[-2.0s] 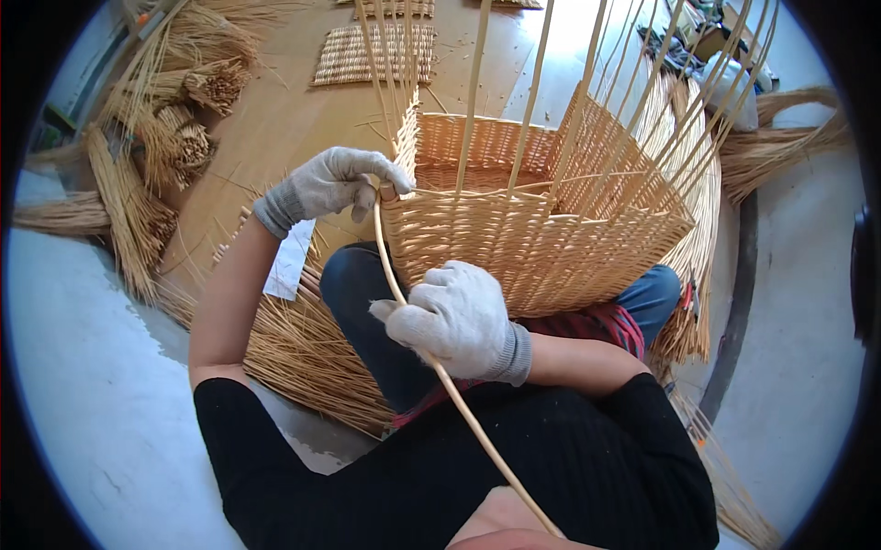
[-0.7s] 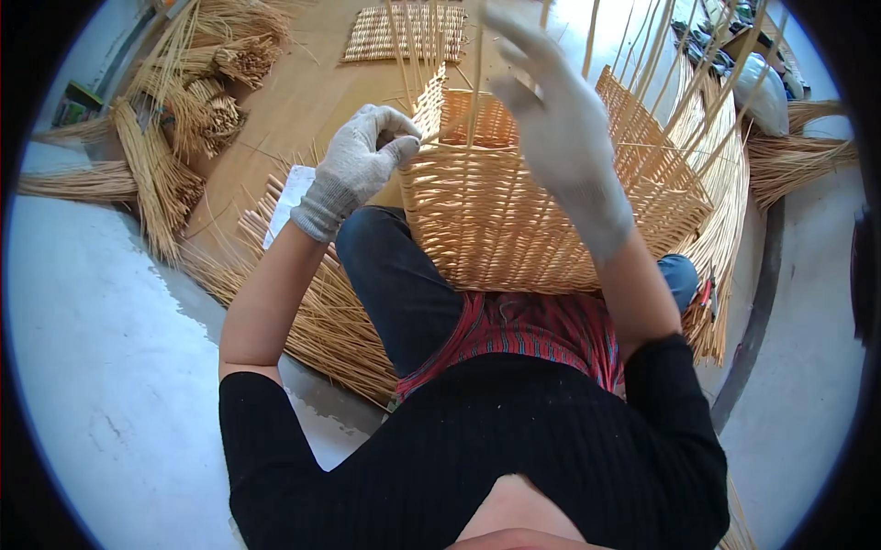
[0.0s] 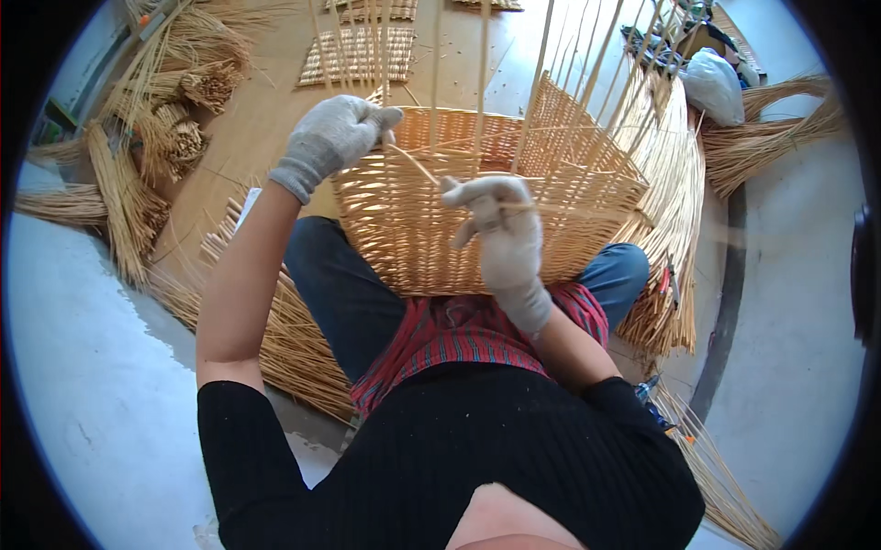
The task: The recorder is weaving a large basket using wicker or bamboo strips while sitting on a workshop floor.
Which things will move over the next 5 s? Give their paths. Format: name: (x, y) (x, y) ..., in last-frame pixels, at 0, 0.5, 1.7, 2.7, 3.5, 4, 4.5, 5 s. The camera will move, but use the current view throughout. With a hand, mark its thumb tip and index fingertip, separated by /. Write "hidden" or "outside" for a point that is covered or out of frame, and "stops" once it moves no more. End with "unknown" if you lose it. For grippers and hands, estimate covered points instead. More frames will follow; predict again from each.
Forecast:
large woven wicker basket: (485, 199) (500, 210) (485, 238) (468, 230) (463, 222) (497, 196) (510, 148) (491, 146)
long wicker strip: (530, 206) (513, 155) (307, 160) (439, 73) (318, 105) (262, 130) (262, 130) hidden
left hand: (395, 116)/(374, 136) (449, 137)/(446, 141) (403, 138)/(419, 131) (452, 74)/(427, 49) (303, 109)/(306, 124) (391, 129)/(397, 67) (401, 60)/(405, 30) (321, 50)/(338, 34)
right hand: (487, 167)/(474, 166) (544, 140)/(554, 125) (462, 98)/(474, 105) (459, 126)/(488, 126) (390, 195)/(381, 132) (452, 261)/(453, 262) (479, 253)/(481, 237) (435, 98)/(429, 70)

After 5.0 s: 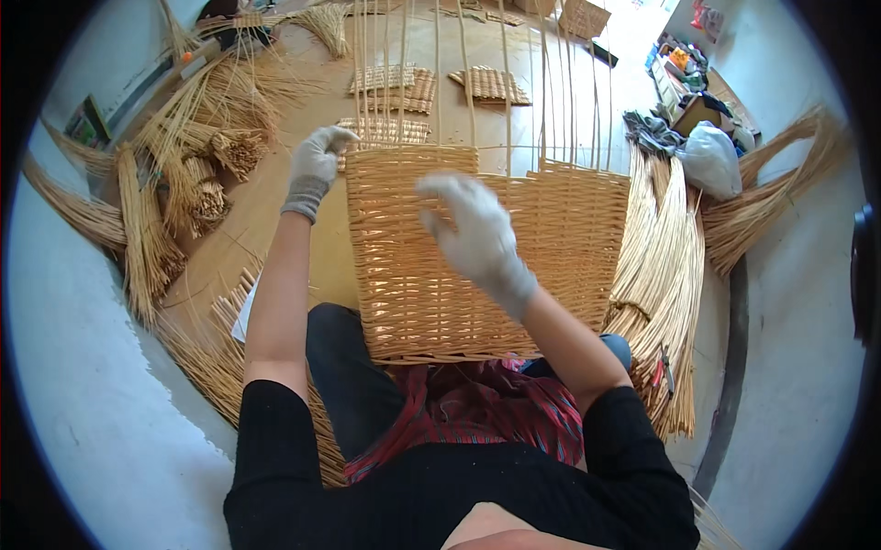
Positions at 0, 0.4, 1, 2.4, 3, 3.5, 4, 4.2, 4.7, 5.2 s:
large woven wicker basket: (482, 261) (474, 243) (503, 264) (577, 302) (479, 241) (472, 241) (483, 245) stops
blue tape measure: hidden hidden hidden hidden hidden hidden hidden (496, 409) (443, 315) (474, 366)
left hand: (336, 152)/(352, 139) (390, 172)/(405, 135) (373, 154)/(401, 118) (662, 468)/(668, 452) (433, 317)/(429, 276) (432, 327)/(425, 291) (510, 409)/(505, 357) (512, 422)/(509, 360) (442, 272)/(451, 285) (461, 332)/(473, 341)
right hand: (430, 219)/(426, 192) (390, 179)/(420, 125) (406, 187)/(412, 156) (609, 376)/(608, 370) (425, 357)/(424, 354) (415, 349)/(418, 343) (471, 385)/(475, 369) (497, 391)/(514, 398) (642, 360)/(671, 352) (653, 363)/(660, 355)

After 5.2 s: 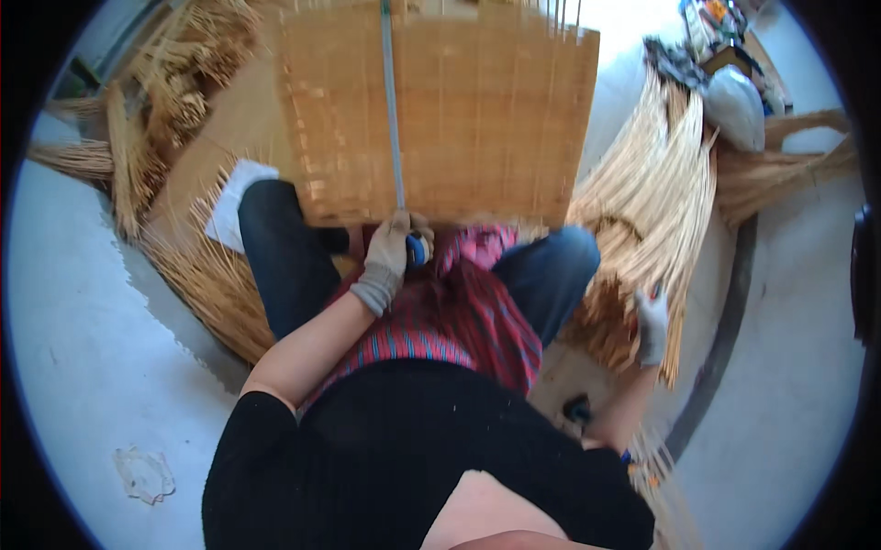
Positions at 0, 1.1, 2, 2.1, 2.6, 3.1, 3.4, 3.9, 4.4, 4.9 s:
large woven wicker basket: (438, 121) (438, 121) (438, 121) (438, 121) (438, 121) (427, 115) (434, 114) (425, 151) (380, 129) (391, 135)
blue tape measure: (417, 249) (398, 265) (367, 275) (364, 268) (330, 256) (264, 106) (267, 89) (250, 133) (422, 189) (328, 197)
red-handled pruning shears: (654, 293) outside (655, 190) (652, 239) (628, 277) (607, 307) (596, 323) stops
left hand: (403, 208)/(420, 221) (386, 226)/(401, 232) (354, 229)/(368, 234) (352, 228)/(364, 228) (320, 211)/(332, 212) (267, 56)/(273, 49) (280, 40)/(286, 30) (272, 76)/(280, 59) (464, 149)/(466, 106) (348, 155)/(324, 122)
right hand: (639, 288)/(648, 283) outside (638, 186)/(642, 189) (641, 223)/(639, 233) (601, 309)/(634, 306) (618, 282)/(635, 281) (453, 256)/(441, 256) (453, 236)/(410, 238) (467, 202)/(448, 196) (485, 233)/(510, 218)

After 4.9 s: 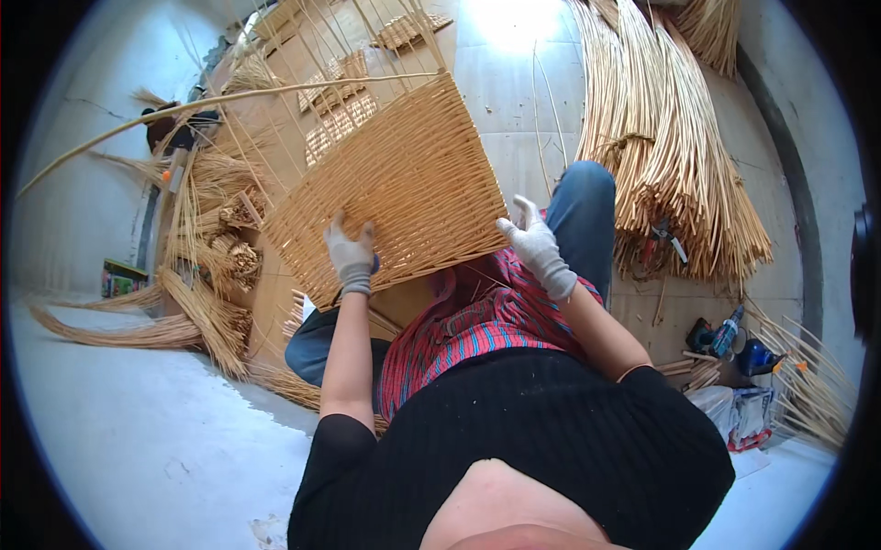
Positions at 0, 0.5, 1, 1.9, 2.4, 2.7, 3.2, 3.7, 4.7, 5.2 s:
large woven wicker basket: (392, 192) (396, 215) (403, 216) (409, 203) (411, 200) (407, 208) (404, 211) (416, 224) (403, 214) (408, 212)
blue tape measure: (373, 263) hidden hidden (469, 193) (486, 166) (489, 168) (422, 154) hidden hidden hidden
long wicker strip: (207, 102) (385, 237) (440, 310) (496, 140) (521, 62) hidden hidden hidden (382, 176) (458, 277)
left hand: (370, 224)/(339, 211) (427, 160)/(403, 129) (440, 166)/(424, 135) (466, 121)/(449, 100) (480, 111)/(467, 105) (478, 109)/(466, 102) (398, 83)/(397, 67) (378, 79)/(359, 60) (334, 199)/(337, 200) (402, 185)/(385, 171)
right hand: (499, 220)/(516, 197) (427, 116)/(436, 100) (445, 126)/(458, 119) (461, 115)/(458, 113) (492, 84)/(491, 86) (450, 108)/(443, 96) (446, 118)/(442, 111) (455, 154)/(425, 119) (365, 183)/(381, 164) (387, 161)/(384, 161)

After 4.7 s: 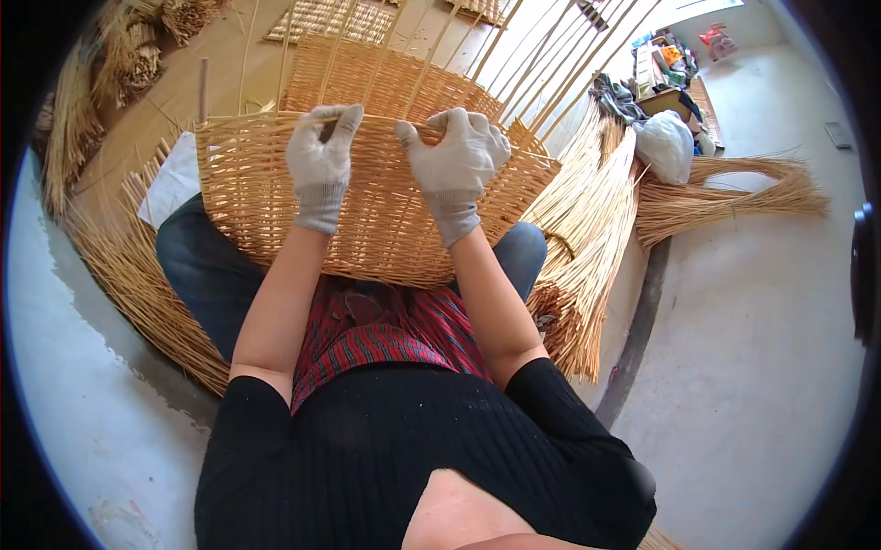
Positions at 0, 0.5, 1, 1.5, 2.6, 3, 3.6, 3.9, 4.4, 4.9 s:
large woven wicker basket: (374, 172) (370, 167) (375, 182) (363, 188) (367, 175) (374, 187) (396, 179) (399, 176) (388, 175) (379, 175)
long wicker strip: (392, 121) (399, 281) (253, 177) (175, 382) hidden hidden hidden hidden hidden hidden
left hand: (357, 110)/(353, 112) (430, 162)/(425, 133) (290, 205)/(305, 220) (206, 378)/(216, 387) (223, 360)/(217, 365) (191, 328)/(186, 334) (307, 208)/(314, 192) (347, 250)/(353, 239) (359, 265)/(366, 257) (449, 252)/(449, 232)
right hand: (401, 127)/(437, 128) (441, 129)/(438, 126) (469, 114)/(469, 110) (402, 162)/(438, 125) (418, 156)/(452, 122) (409, 171)/(433, 131) (562, 303)/(571, 309) (567, 306)/(567, 309) (567, 298)/(568, 300) (433, 297)/(431, 299)

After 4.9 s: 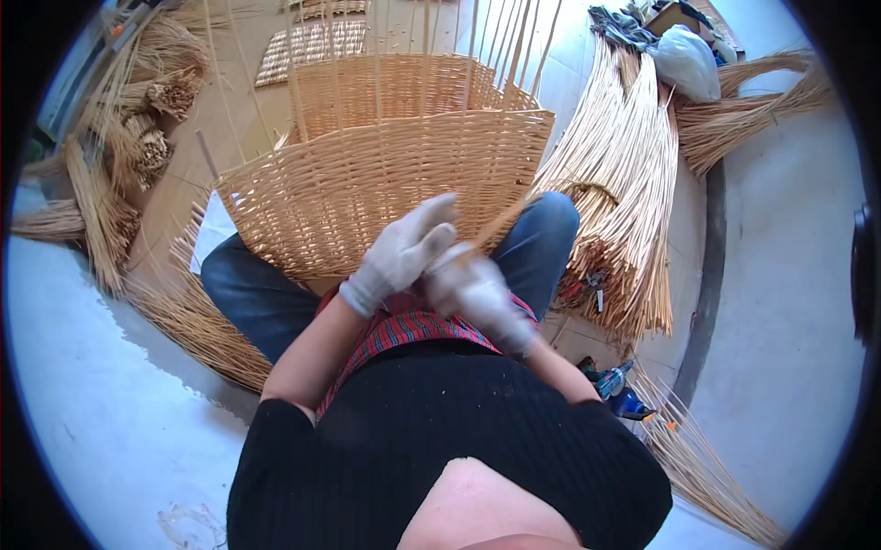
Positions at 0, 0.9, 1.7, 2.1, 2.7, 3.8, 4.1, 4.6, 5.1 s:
large woven wicker basket: (385, 172) (385, 172) (377, 173) (346, 173) (366, 172) (342, 168) (358, 163) stops
long wicker strip: (507, 217) (249, 166) (269, 108) (169, 161) (261, 118) hidden hidden hidden (285, 54)
left hand: (449, 230)/(453, 209) (218, 170)/(223, 161) (213, 72)/(181, 57) (204, 154)/(189, 144) (258, 56)/(222, 23) (230, 141)/(236, 142) (244, 148)/(242, 129) (243, 132)/(247, 130) (238, 132)/(256, 127)
right hand: (457, 276)/(457, 279) (368, 127)/(377, 101) (340, 124)/(350, 124) (339, 113)/(364, 75) (276, 129)/(290, 147) (239, 168)/(251, 138) (238, 162)/(248, 136) (217, 120)/(239, 99) (279, 78)/(269, 117)

